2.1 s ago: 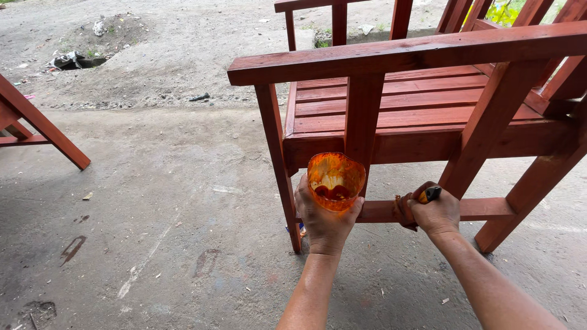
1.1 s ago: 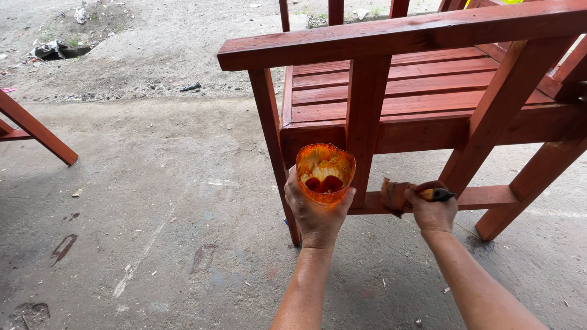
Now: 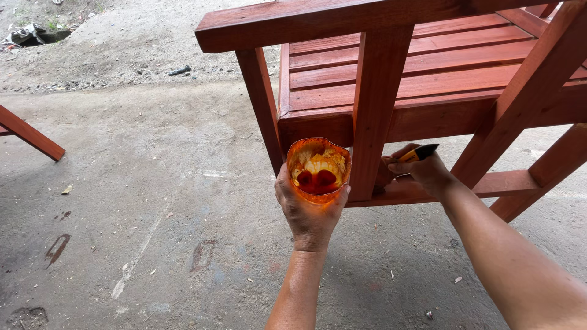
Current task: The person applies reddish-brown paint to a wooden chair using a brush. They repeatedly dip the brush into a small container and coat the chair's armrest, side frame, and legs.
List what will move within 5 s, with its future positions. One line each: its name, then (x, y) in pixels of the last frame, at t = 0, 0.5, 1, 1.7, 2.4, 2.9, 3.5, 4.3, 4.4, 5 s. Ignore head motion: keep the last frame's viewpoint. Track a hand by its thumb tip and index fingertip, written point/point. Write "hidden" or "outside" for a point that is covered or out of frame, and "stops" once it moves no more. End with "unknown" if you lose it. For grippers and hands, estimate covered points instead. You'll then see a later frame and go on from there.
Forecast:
orange-stained plastic paint cup: (318, 171) (313, 171) (320, 171) (338, 168) (339, 164) (339, 161) (355, 162) (398, 166) (399, 168) (393, 169)
paintbrush with yellow and black handle: (400, 162) (387, 150) (411, 171) (418, 170) (388, 197) (405, 204) (410, 215) (536, 202) (548, 202) (567, 208)
left hand: (348, 185)/(292, 160) (341, 191)/(285, 164) (348, 189)/(294, 163) (366, 188)/(310, 155) (368, 183)/(309, 154) (370, 181)/(308, 152) (385, 181)/(327, 150) (423, 190)/(374, 153) (423, 191)/(377, 154) (420, 192)/(372, 156)
right hand: (382, 161)/(384, 153) (355, 162)/(354, 149) (397, 166)/(403, 161) (406, 163)/(408, 171) (391, 193)/(384, 192) (395, 203)/(404, 203) (397, 215)/(401, 208) (521, 198)/(528, 192) (536, 196)/(544, 192) (550, 194)/(557, 197)

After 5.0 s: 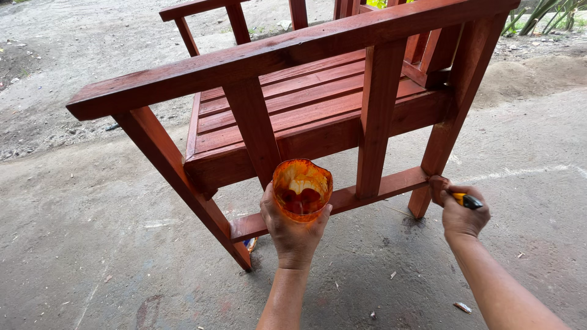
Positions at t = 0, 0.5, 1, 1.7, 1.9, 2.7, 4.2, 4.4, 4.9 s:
orange-stained plastic paint cup: (302, 190) (303, 186) (301, 186) (316, 194) (317, 194) (310, 159) (285, 166) (294, 164) (305, 166)
paintbrush with yellow and black handle: (452, 194) (390, 200) (398, 202) (420, 141) (404, 173) (403, 111) (420, 107) (410, 128) (416, 140)
left hand: (330, 206)/(279, 182) (331, 200)/(278, 178) (330, 201)/(276, 179) (342, 210)/(291, 183) (341, 211)/(291, 183) (338, 177)/(282, 146) (317, 180)/(257, 159) (324, 179)/(264, 154) (335, 182)/(276, 156)
right hand: (439, 186)/(444, 187) (388, 214)/(386, 210) (396, 212)/(394, 209) (420, 155)/(416, 151) (403, 186)/(398, 185) (403, 122)/(397, 115) (411, 125)/(410, 118) (406, 141)/(402, 136) (402, 152)/(408, 149)

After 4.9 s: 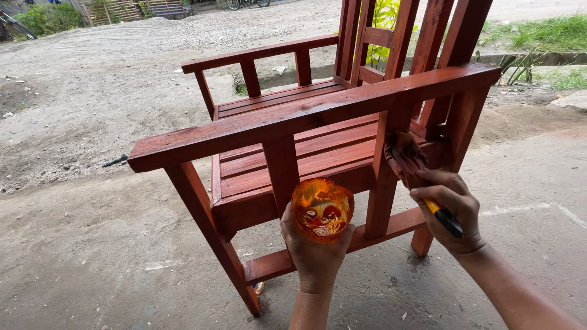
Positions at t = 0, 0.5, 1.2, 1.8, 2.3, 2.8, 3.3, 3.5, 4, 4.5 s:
paintbrush with yellow and black handle: (421, 185) (384, 247) (369, 237) (370, 250) (380, 175) (376, 139) (377, 194) (376, 184) (373, 219) (366, 252)
left hand: (350, 224)/(295, 201) (355, 221)/(298, 199) (349, 222)/(291, 200) (350, 223)/(291, 200) (353, 222)/(295, 197) (356, 222)/(296, 197) (351, 221)/(292, 196) (351, 219)/(290, 195) (346, 217)/(288, 195) (341, 219)/(283, 198)
right hand: (409, 196)/(415, 193) (380, 256)/(381, 248) (366, 243)/(365, 238) (370, 269)/(373, 273) (380, 193)/(374, 196) (380, 160)/(374, 157) (376, 212)/(376, 214) (378, 214)/(377, 212) (368, 238)/(372, 241) (363, 270)/(360, 270)

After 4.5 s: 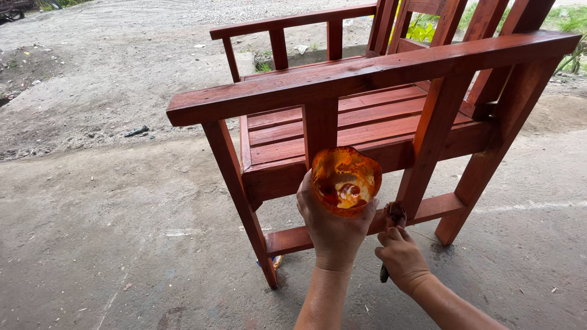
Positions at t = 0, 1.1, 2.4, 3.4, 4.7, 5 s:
orange-stained plastic paint cup: (346, 181) (336, 186) (312, 186) (322, 202) (323, 203) (318, 201)
paintbrush with yellow and black handle: (391, 237) (373, 211) (388, 177) (409, 182) (403, 183) (398, 198)
left hand: (375, 198)/(316, 171) (364, 205)/(309, 174) (344, 201)/(286, 179) (353, 216)/(297, 194) (354, 219)/(295, 192) (351, 215)/(287, 191)
right hand: (386, 254)/(382, 253) (352, 206)/(355, 207) (382, 184)/(390, 184) (398, 195)/(404, 196) (391, 192)/(398, 189) (387, 199)/(395, 196)

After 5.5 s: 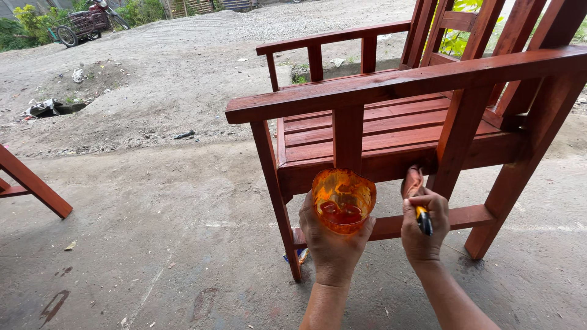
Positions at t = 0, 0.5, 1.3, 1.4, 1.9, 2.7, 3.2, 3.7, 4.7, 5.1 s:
orange-stained plastic paint cup: (343, 201) (340, 196) (333, 195) (334, 195) (333, 193) (338, 191) (330, 190) (328, 188) (318, 194) (322, 197)
paintbrush with yellow and black handle: (417, 199) (446, 203) (397, 205) (398, 218) (431, 205) (403, 195) (469, 160) (415, 148) (417, 158) (403, 215)
left hand: (372, 219)/(319, 188) (369, 212)/(318, 187) (365, 209)/(311, 188) (366, 210)/(313, 188) (367, 209)/(313, 188) (371, 204)/(316, 183) (363, 202)/(308, 183) (361, 202)/(305, 182) (349, 207)/(295, 187) (353, 210)/(301, 190)
right hand: (406, 199)/(414, 200) (435, 202)/(438, 205) (395, 212)/(403, 209) (394, 222)/(402, 220) (423, 207)/(430, 208) (395, 201)/(402, 202) (454, 162)/(459, 168) (412, 142)/(423, 137) (410, 164)/(422, 164) (403, 218)/(412, 220)

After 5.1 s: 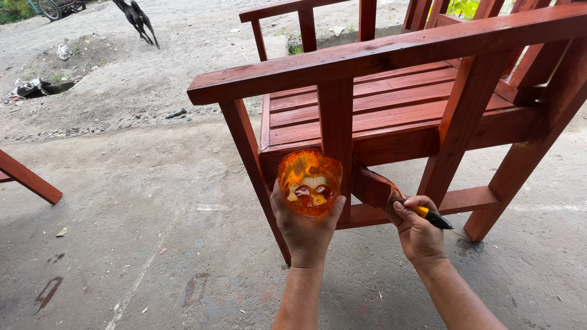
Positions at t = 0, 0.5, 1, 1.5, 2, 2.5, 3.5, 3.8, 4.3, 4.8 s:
orange-stained plastic paint cup: (310, 183) (308, 182) (301, 181) (301, 183) (307, 189) (307, 189) (308, 190) (323, 188) (357, 190) (363, 185)
paintbrush with yellow and black handle: (399, 199) (389, 215) (391, 197) (389, 200) (364, 182) (388, 169) (386, 189) (386, 208) (400, 214) hidden
left hand: (343, 196)/(287, 176) (342, 196)/(285, 175) (336, 194)/(276, 176) (336, 197)/(277, 177) (338, 204)/(281, 180) (337, 205)/(281, 181) (340, 206)/(282, 182) (354, 207)/(293, 179) (392, 210)/(332, 178) (401, 204)/(338, 173)
right hand: (399, 202)/(408, 204) (382, 212)/(387, 209) (385, 196)/(385, 197) (379, 194)/(383, 189) (337, 184)/(336, 180) (364, 161)/(364, 161) (375, 180)/(386, 175) (379, 201)/(381, 198) (397, 214)/(395, 204) (383, 206)/(390, 204)

